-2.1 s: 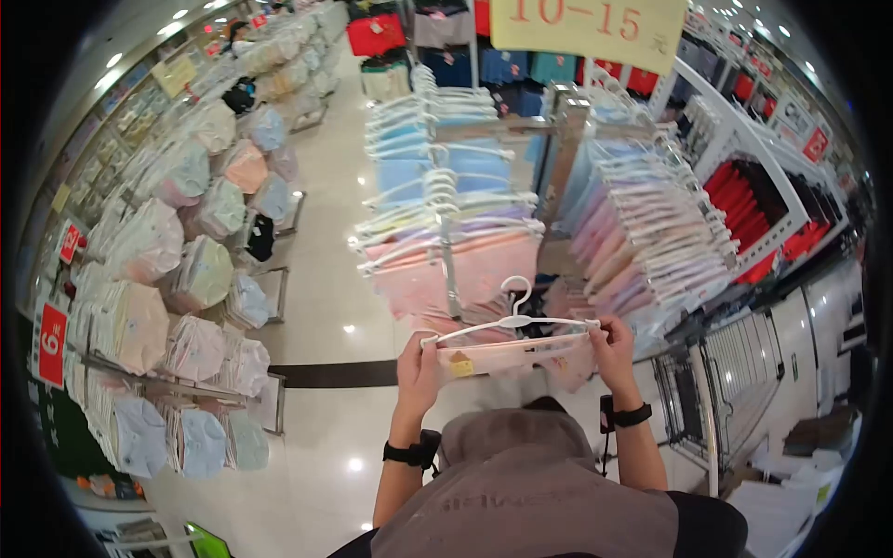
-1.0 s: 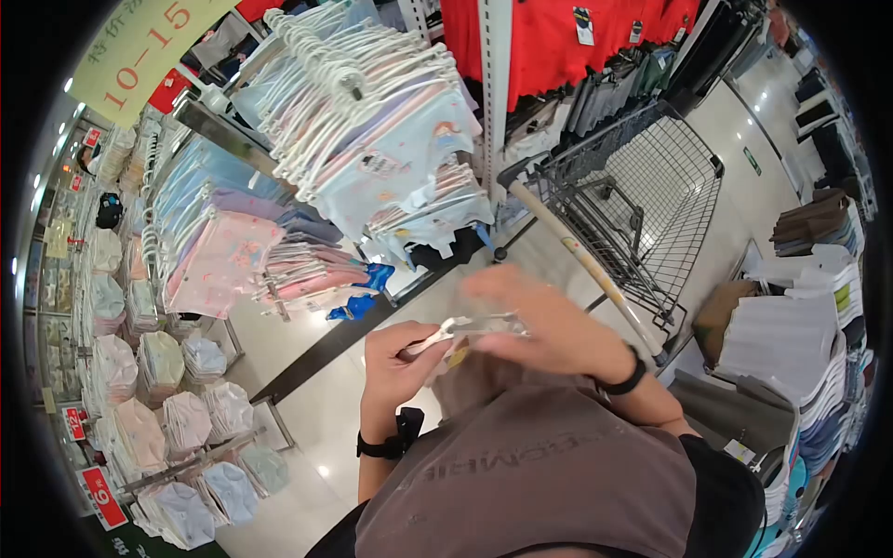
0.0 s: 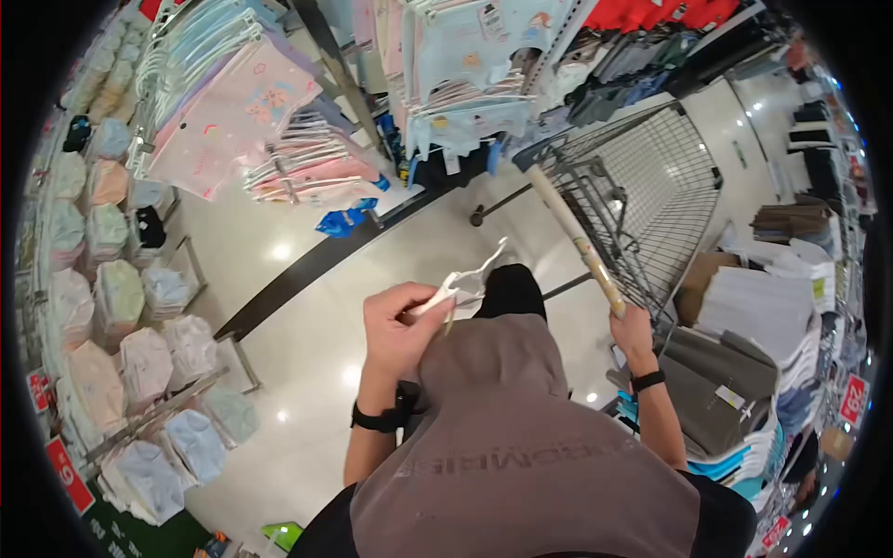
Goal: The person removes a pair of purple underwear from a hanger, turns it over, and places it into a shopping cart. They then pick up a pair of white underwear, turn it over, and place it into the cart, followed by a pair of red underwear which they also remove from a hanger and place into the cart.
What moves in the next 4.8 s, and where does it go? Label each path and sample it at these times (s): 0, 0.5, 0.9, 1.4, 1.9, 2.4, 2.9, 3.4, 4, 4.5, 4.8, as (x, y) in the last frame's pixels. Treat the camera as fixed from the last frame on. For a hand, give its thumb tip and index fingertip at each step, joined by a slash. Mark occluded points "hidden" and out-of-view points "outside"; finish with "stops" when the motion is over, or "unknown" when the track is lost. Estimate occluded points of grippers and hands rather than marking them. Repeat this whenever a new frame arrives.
pale pink underwear with yellow tag: (458, 310) (502, 351) (499, 415) (443, 384) (388, 389) (277, 355) (275, 334) (252, 353) (322, 346) (560, 318) (636, 278)
white plastic clip hanger: (463, 280) (550, 343) (572, 440) (456, 381) (324, 402) (221, 354) (219, 307) (168, 127) hidden hidden hidden
left hand: (449, 302)/(443, 297) (473, 333)/(470, 324) (494, 393)/(492, 382) (413, 386)/(410, 377) (353, 383)/(349, 372) (219, 385)/(220, 383) (215, 349)/(213, 345) (242, 362)/(242, 361) (304, 350)/(306, 348) (509, 301)/(505, 287) (672, 225)/(664, 215)
right hand: (615, 310)/(622, 316) (584, 326)/(597, 320) (517, 404)/(519, 366) (441, 365)/(436, 330) (327, 367)/(304, 327) (342, 284)/(343, 287) (368, 246)/(368, 246) (257, 72)/(261, 70) outside/(221, 556) (589, 453)/(622, 325) (628, 305)/(607, 267)

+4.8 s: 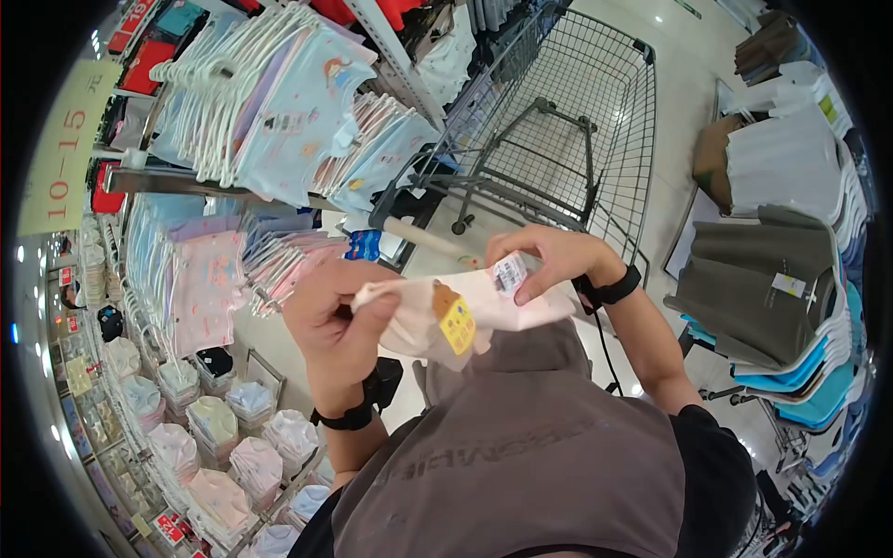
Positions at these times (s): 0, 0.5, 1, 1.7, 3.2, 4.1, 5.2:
pale pink underwear with yellow tag: (467, 310) (550, 92) (540, 158) (516, 153) hidden hidden hidden
pale blue-white underwear with cartoon girl: (304, 119) (304, 119) (304, 119) (304, 119) (310, 114) (383, 137) (400, 137)
white plastic clip hanger: (268, 95) (268, 95) (268, 95) (268, 95) (263, 97) (330, 95) (317, 109)
left hand: (397, 290)/(390, 280) (477, 99)/(469, 90) (420, 390)/(422, 391) (429, 246)/(406, 241) (240, 164)/(229, 171) (317, 137)/(306, 140) (323, 178)/(311, 170)
right hand: (523, 310)/(491, 277) (602, 96)/(605, 95) (546, 138)/(550, 141) (523, 192)/(528, 174) (508, 60)/(520, 49) (294, 109)/(285, 102) (311, 45)/(282, 37)

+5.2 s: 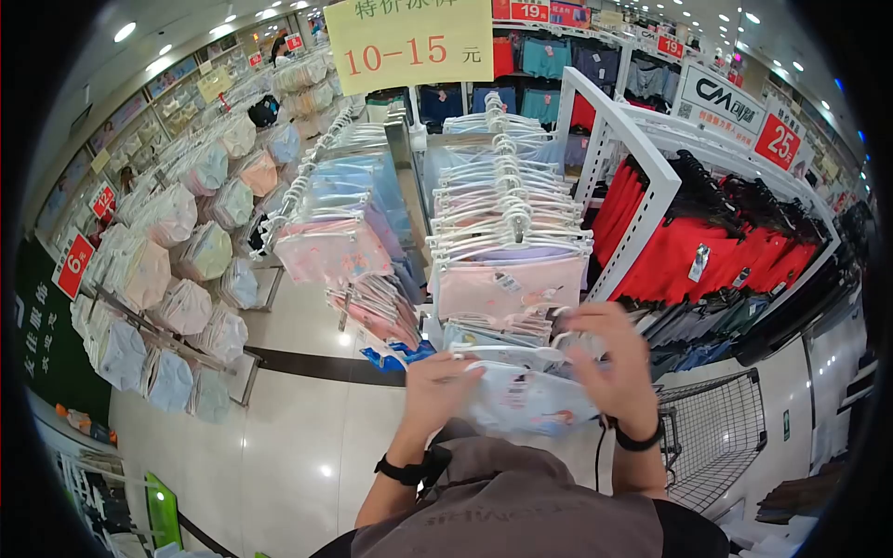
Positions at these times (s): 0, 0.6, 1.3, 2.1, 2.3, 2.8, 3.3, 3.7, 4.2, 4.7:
pale blue-white underwear with cartoon girl: (527, 396) (484, 374) (463, 369) (409, 385) (414, 392) (422, 415) (423, 400) (420, 338) (413, 330) (414, 325)
white plastic clip hanger: (523, 353) (489, 322) (534, 290) (520, 246) (523, 246) (520, 251) (513, 252) stops
left hand: (478, 375)/(480, 363) (414, 347)/(416, 340) (453, 362)/(457, 353) (390, 370)/(392, 372) (391, 370)/(393, 372) (404, 394)/(405, 397) (409, 367)/(408, 366) (325, 289)/(340, 280) (287, 313)/(298, 309) (233, 316)/(244, 311)
right hand: (565, 353)/(566, 322) (583, 362)/(579, 357) (620, 324)/(621, 326) (604, 273)/(599, 267) (607, 274)/(602, 269) (601, 279)/(598, 273) (576, 291)/(577, 285) (517, 308)/(477, 297) (475, 304)/(470, 300) (522, 293)/(519, 282)

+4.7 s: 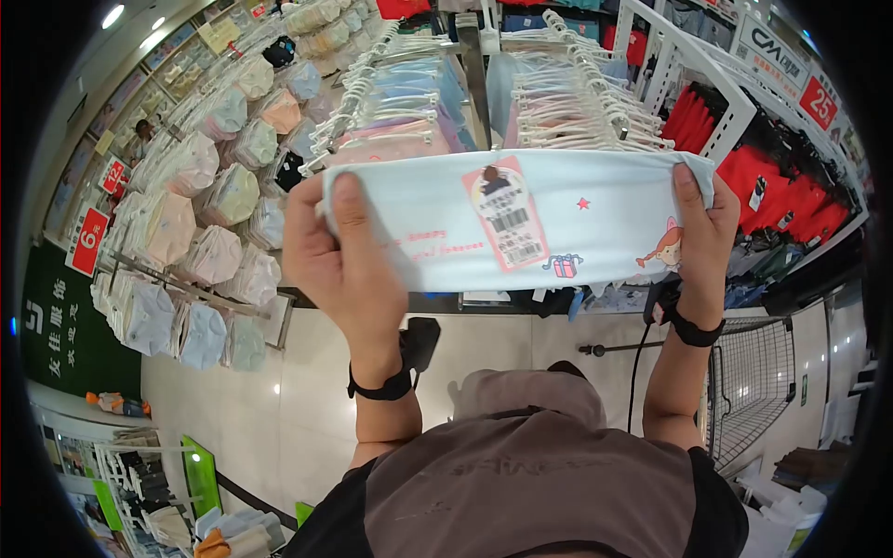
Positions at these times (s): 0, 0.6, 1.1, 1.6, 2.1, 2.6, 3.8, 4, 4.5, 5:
pale blue-white underwear with cartoon girl: (519, 220) (531, 261) (527, 274) (540, 286) (557, 305) (507, 321) (607, 285) (619, 274) (659, 275) (603, 236)
left hand: (343, 179)/(352, 177) (444, 107)/(451, 105) (597, 163)/(594, 146) (547, 285)/(534, 245) (491, 284)/(502, 285) (550, 255)/(556, 254) (605, 274)/(605, 268) (631, 270)/(625, 258) (644, 270)/(642, 260) (534, 209)/(531, 210)
right hand: (674, 171)/(662, 163) (563, 381)/(576, 350) (618, 172)/(602, 164) (595, 229)/(591, 233) (617, 274)/(614, 287) (531, 341)/(530, 335) (633, 295)/(626, 304) (640, 290)/(634, 299) (671, 278)/(669, 267) (663, 235)/(667, 238)

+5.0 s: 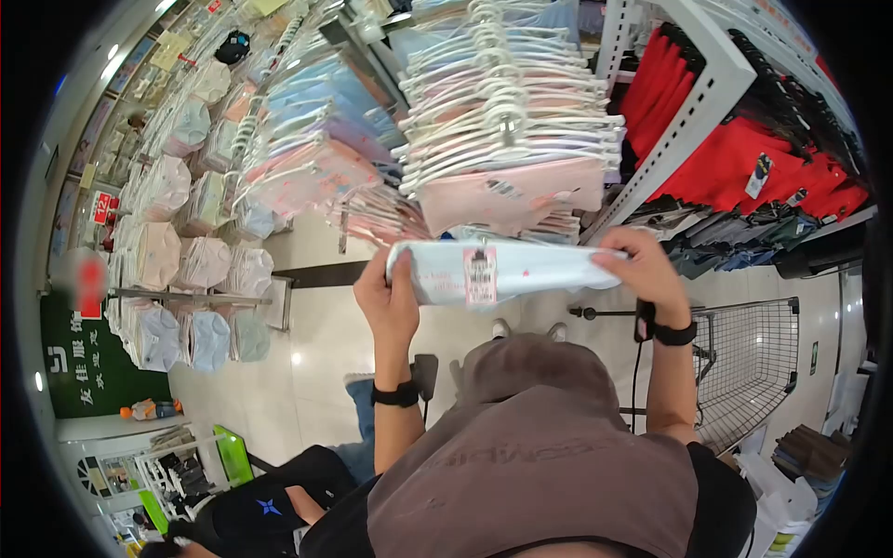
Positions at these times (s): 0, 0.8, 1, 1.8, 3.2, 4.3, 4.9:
pale blue-white underwear with cartoon girl: (500, 272) (558, 276) (593, 290) (690, 341) (672, 358) hidden hidden
left hand: (406, 253)/(408, 250) (486, 254)/(484, 256) (523, 257)/(516, 262) (554, 283)/(557, 286) (498, 382)/(489, 384) (433, 414)/(438, 415) (424, 387)/(427, 387)
right hand: (596, 258)/(604, 259) (632, 274)/(634, 274) (656, 295)/(657, 296) (734, 339)/(735, 341) (682, 380)/(677, 384) (604, 353)/(611, 350) (582, 400)/(589, 405)

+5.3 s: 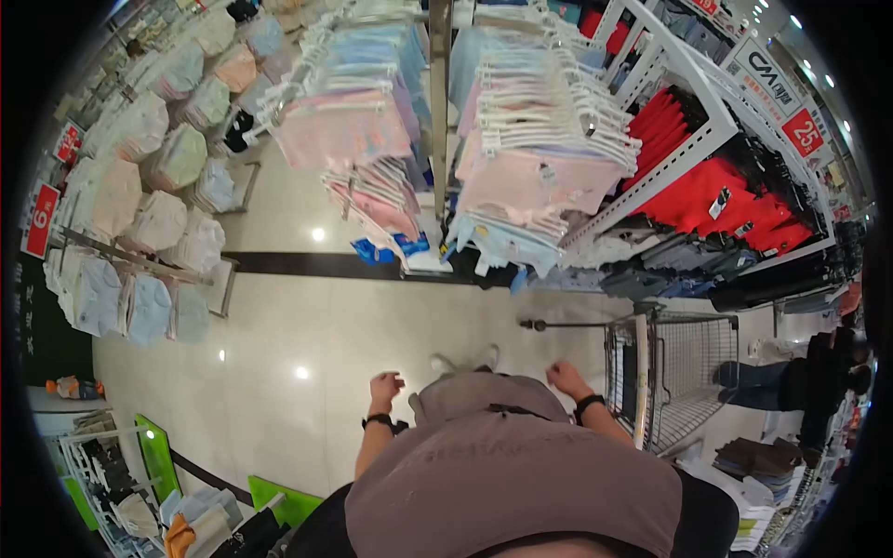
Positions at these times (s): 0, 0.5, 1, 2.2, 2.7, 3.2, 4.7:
red underwear: (700, 198) (700, 198) (700, 198) (683, 272) (675, 287) (654, 282) (599, 269)
black plastic clip hanger: (730, 169) (730, 169) (730, 169) (708, 232) (701, 259) (670, 240) (623, 249)
left hand: (394, 375)/(400, 374) (428, 392)/(426, 396) (477, 310)/(477, 317) (712, 224)/(703, 225) (710, 264)/(707, 257) (671, 256)/(666, 247) (591, 244)/(589, 243)
right hand: (547, 375)/(551, 377) (554, 360)/(558, 362) (748, 217)/(757, 209) (745, 249)/(751, 242) (739, 263)/(748, 246) (697, 233)/(700, 226) (700, 271)/(699, 269)

